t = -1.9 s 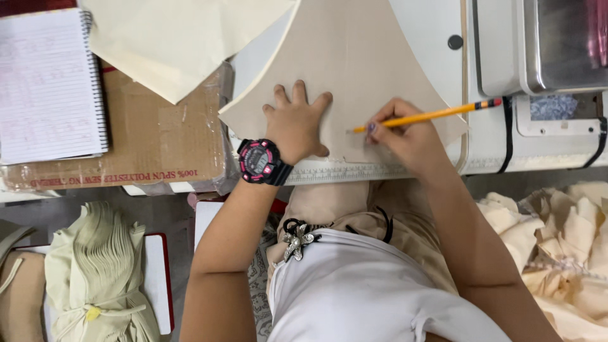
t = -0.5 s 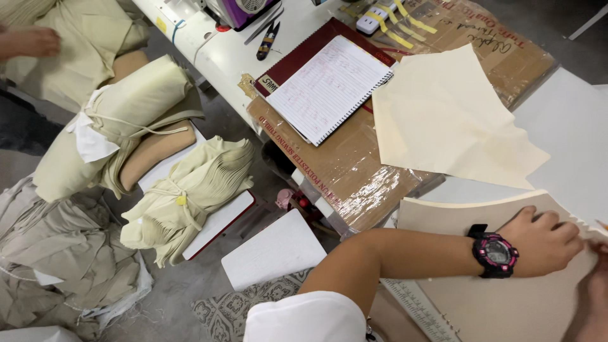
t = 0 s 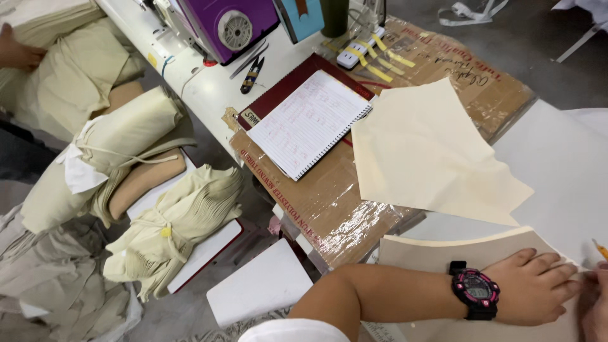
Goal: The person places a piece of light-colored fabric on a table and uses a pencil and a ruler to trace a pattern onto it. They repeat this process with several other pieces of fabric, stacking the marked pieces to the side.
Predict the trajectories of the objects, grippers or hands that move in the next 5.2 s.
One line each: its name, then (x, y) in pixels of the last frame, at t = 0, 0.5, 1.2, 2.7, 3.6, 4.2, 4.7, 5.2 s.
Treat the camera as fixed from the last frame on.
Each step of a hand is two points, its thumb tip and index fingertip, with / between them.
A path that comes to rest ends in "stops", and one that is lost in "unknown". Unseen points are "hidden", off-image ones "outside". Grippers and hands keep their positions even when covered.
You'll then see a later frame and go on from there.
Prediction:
yellow pencil: (602, 250) (598, 265) outside outside outside outside outside outside
gray-brown cardboard pattern template: (503, 309) (503, 309) (503, 309) (510, 340) outside outside outside (509, 330)
cream fabric piece: hidden hidden hidden hidden (525, 305) (513, 336) (474, 169) (450, 165)
left hand: (577, 310)/(593, 283) (583, 324)/(600, 286) (570, 330)/(581, 296) (562, 293)/(581, 241) (540, 249)/(538, 244) (584, 315)/(559, 266) (466, 89)/(458, 68) (449, 237)/(452, 222)
right hand: (603, 261)/(601, 258) outside/(603, 251) (596, 268)/(603, 281) outside outside outside outside outside

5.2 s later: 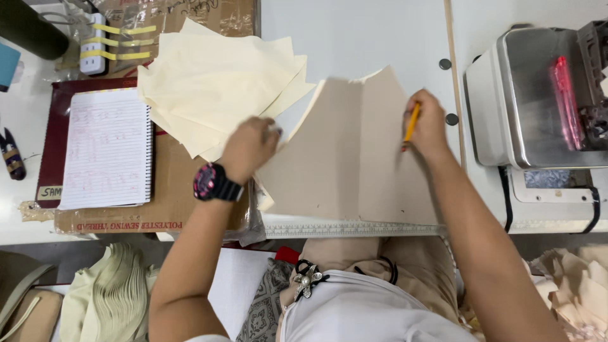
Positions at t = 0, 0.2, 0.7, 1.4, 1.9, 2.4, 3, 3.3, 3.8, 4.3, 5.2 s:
yellow pencil: (411, 126) (400, 131) (392, 164) (399, 125) (472, 249) (468, 245) (465, 242) (476, 244) (407, 205) (388, 218) (416, 221)
gray-brown cardboard pattern template: (356, 157) (350, 163) (350, 180) (355, 156) (355, 156) (358, 155) stops
left hand: (280, 138)/(276, 127) (283, 163)/(275, 155) (279, 167)/(269, 165) (293, 197)/(284, 159) (278, 227)/(256, 172) (281, 229)/(257, 178) (281, 229)/(256, 179) (281, 229)/(256, 178) (344, 212)/(336, 177) stops
right hand: (407, 117)/(409, 107) (404, 126)/(403, 122) (395, 161)/(398, 158) (400, 124)/(405, 119) (455, 228)/(466, 232) (445, 224)/(459, 230) (444, 222)/(455, 228) (455, 222)/(461, 220) (369, 216)/(374, 214) (356, 218)/(361, 221) (386, 226)/(379, 226)

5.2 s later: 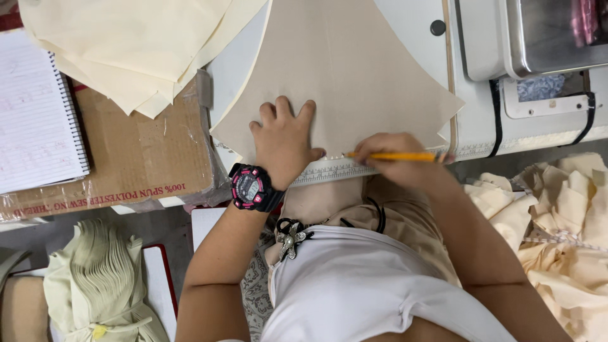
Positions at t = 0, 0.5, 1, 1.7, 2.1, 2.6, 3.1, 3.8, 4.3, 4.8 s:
yellow pencil: (401, 157) outside outside outside (384, 21) (494, 76) (442, 45) (385, 22) (391, 40) (454, 165)
gray-brown cardboard pattern template: (334, 81) (334, 81) (334, 81) (334, 81) (338, 77) (384, 100) (349, 103) (325, 83) (322, 82) (332, 87)
cream fabric piece: hidden hidden hidden hidden hidden (305, 37) (240, 56) (133, 7) (143, 22) (143, 22)
left hand: (320, 160)/(310, 113) (331, 73)/(321, 26) (336, 76)/(317, 20) (337, 75)/(318, 14) (334, 65)/(313, 11) outside/(281, 4) outside (227, 35)/(220, 8) (262, 63)/(241, 24) (267, 179)/(254, 108)
right hand: (368, 167)/(361, 167) outside outside outside (383, 6)/(377, 5) (478, 70)/(474, 56) (419, 50)/(412, 38) (378, 16)/(370, 9) (380, 45)/(388, 25) (425, 155)/(440, 149)

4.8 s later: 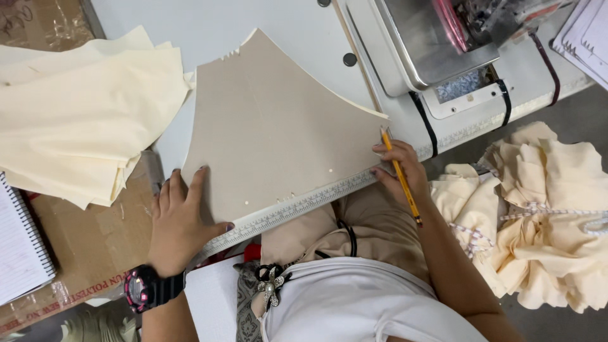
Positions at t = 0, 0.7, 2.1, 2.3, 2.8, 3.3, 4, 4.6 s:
yellow pencil: (401, 177) (402, 176) (340, 162) (336, 184) (348, 117) (313, 43) (246, 18) (269, 17)
left hand: (232, 235)/(203, 173) (233, 234)/(203, 173) (275, 204)/(254, 158) (275, 204)/(254, 157) (278, 168)/(251, 137) (295, 134)/(266, 89) (282, 128)/(251, 73) (284, 128)/(254, 79)
right hand: (373, 173)/(383, 165) (375, 171)/(385, 165) (308, 186)/(313, 186) (306, 199)/(309, 200) (340, 126)/(336, 122) (271, 61)/(279, 48) (218, 43)/(229, 46) (236, 39)/(246, 42)

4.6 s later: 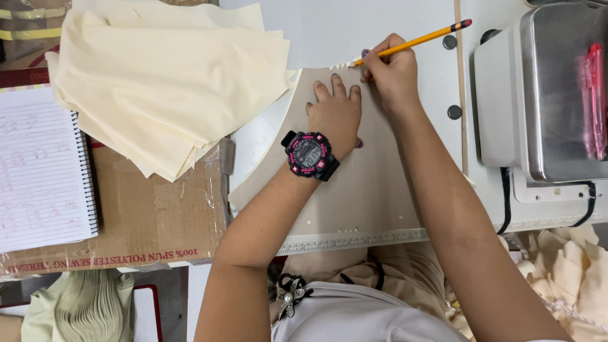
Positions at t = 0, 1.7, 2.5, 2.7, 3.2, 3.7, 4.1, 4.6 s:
yellow pencil: (410, 44) outside (406, 102) (423, 109) (477, 247) (478, 243) (463, 264) (410, 231)
gray-brown cardboard pattern template: (350, 161) (497, 270) (354, 159) (358, 156) (357, 155) (359, 155) (355, 166) (355, 166)
cream fabric piece: hidden (355, 156) (209, 92) (157, 69) stops
left hand: (363, 151)/(352, 93) (353, 97)/(331, 89) unknown
right hand: (363, 52)/(374, 59) outside (409, 96)/(401, 90) (421, 115)/(421, 101) (451, 232)/(468, 232) (456, 228)/(468, 232) (410, 251)/(403, 241) (361, 235)/(371, 239)

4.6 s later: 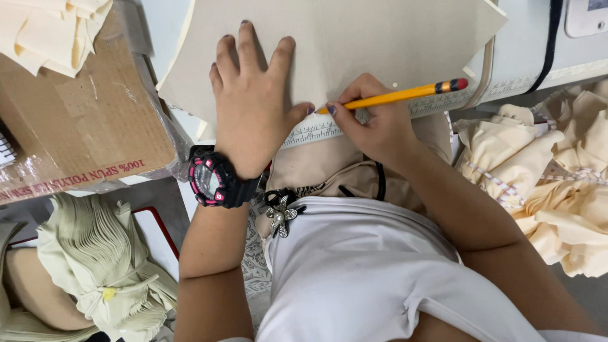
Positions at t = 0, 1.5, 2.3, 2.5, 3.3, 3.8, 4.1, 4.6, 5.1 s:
yellow pencil: (394, 96) (426, 32) outside outside outside outside (361, 230) outside outside
gray-brown cardboard pattern template: (323, 43) (323, 43) (323, 43) (323, 43) (323, 43) (323, 43) (323, 43) outside (380, 19)
left hand: (308, 115)/(287, 49) (320, 104)/(300, 33) outside outside outside outside outside outside outside
right hand: (332, 113)/(344, 115) (389, 42)/(388, 30) outside outside outside outside (298, 239)/(273, 231) outside outside

